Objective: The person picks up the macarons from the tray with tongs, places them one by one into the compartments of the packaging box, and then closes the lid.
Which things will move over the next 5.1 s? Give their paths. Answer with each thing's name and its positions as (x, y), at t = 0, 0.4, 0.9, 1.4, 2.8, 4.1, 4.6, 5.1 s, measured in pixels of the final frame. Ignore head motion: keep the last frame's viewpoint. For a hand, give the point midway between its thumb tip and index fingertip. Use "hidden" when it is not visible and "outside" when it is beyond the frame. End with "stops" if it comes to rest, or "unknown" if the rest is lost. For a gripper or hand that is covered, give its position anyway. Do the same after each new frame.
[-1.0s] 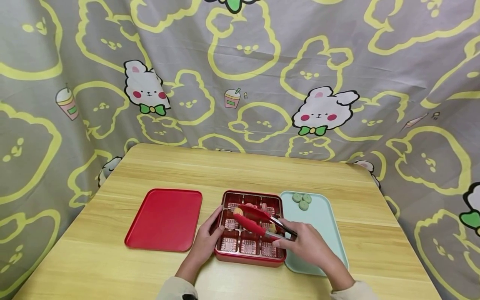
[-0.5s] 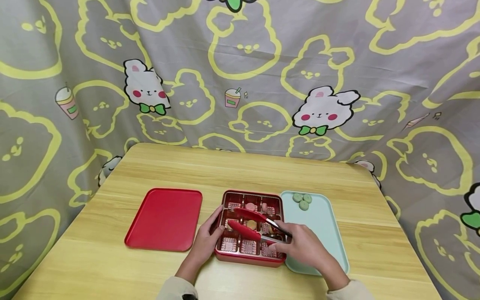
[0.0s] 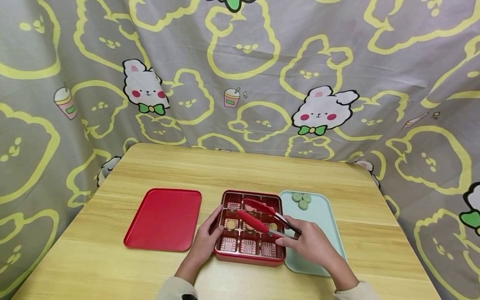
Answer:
red-tipped metal tongs: (271, 223) (284, 223) (298, 224) (314, 225) (321, 225) (317, 234) (313, 242) (311, 251)
green macaron: (303, 205) (303, 205) (303, 205) hidden (302, 205) (288, 214) (281, 224) (275, 240)
right hand: (281, 230) (293, 231) (306, 232) (320, 234) (331, 234) (324, 242) (320, 249) (319, 257)

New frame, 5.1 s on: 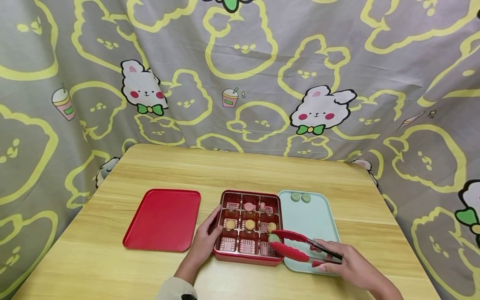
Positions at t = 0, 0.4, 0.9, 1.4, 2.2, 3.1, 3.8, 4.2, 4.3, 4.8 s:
red-tipped metal tongs: (310, 250) (310, 251) (310, 243) (318, 227) (327, 220) (328, 219) (320, 217) (310, 219) (308, 219) (298, 227)
green macaron: (274, 239) (266, 250) stops
green macaron: (305, 197) (305, 197) (305, 197) (305, 197) (305, 197) (307, 197) (297, 193) (283, 194) (280, 196) (266, 209)
right hand: (318, 255) (317, 256) (317, 249) (325, 236) (336, 230) (336, 227) (328, 225) (318, 226) (316, 227) (306, 234)

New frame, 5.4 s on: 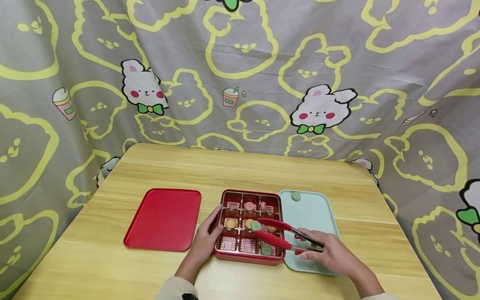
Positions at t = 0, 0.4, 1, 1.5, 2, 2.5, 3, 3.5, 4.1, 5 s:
red-tipped metal tongs: (291, 238) (287, 244) (290, 236) (305, 220) (317, 217) (317, 216) (316, 216) (315, 213) (310, 213) (298, 216)
green macaron: (256, 226) (248, 244) stops
green macaron: (295, 196) (295, 196) (295, 196) (295, 196) (295, 196) (295, 196) (295, 195) (294, 191) (287, 189) (270, 194)
right hand: (300, 244) (298, 250) (300, 241) (313, 228) (325, 226) (325, 225) (323, 225) (323, 222) (317, 220) (306, 224)

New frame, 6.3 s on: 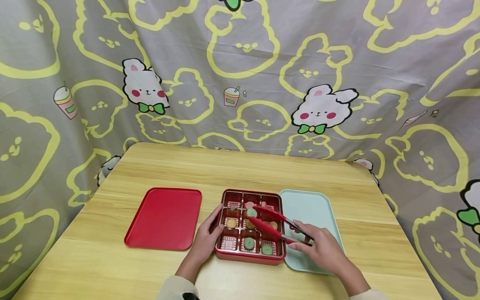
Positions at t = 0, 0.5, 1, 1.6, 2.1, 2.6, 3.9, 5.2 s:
red-tipped metal tongs: (283, 227) (282, 232) (276, 236) (270, 241) (278, 233) (308, 219) (357, 224) (373, 229)
green macaron: (251, 213) (249, 220) (241, 227) (228, 242) stops
right hand: (293, 234) (292, 237) (287, 241) (280, 245) (288, 238) (316, 227) (361, 234) (376, 237)

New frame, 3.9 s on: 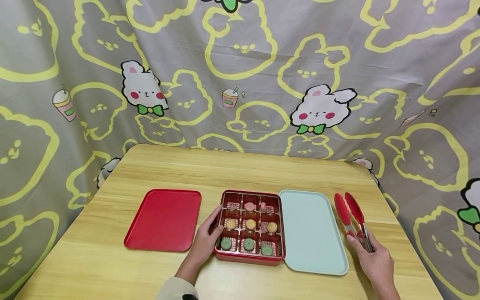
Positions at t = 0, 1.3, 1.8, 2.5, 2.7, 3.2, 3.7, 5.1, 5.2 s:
red-tipped metal tongs: (356, 224) (373, 229) (374, 231) (377, 236) stops
left hand: (222, 216) (222, 216) (222, 216) (212, 208) (194, 201) (148, 198) (135, 208) (140, 214) (138, 212)
right hand: (361, 234) (376, 237) (376, 238) (328, 209) (294, 202) (217, 208) (175, 222) (176, 236) (175, 234)

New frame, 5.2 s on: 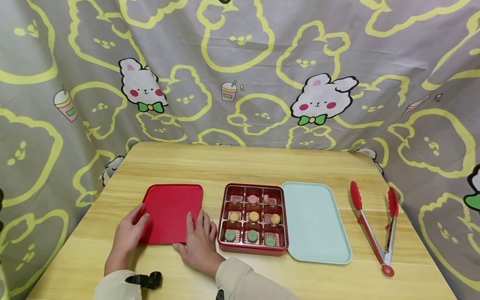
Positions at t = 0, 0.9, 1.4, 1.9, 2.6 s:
red square box lid: (169, 214) (194, 177) (223, 169) (237, 165) (249, 158)
left hand: (142, 209) (166, 174) (198, 164) (209, 155) (224, 152)
right hand: (179, 228) (204, 189) (239, 174) (263, 163) (280, 149)

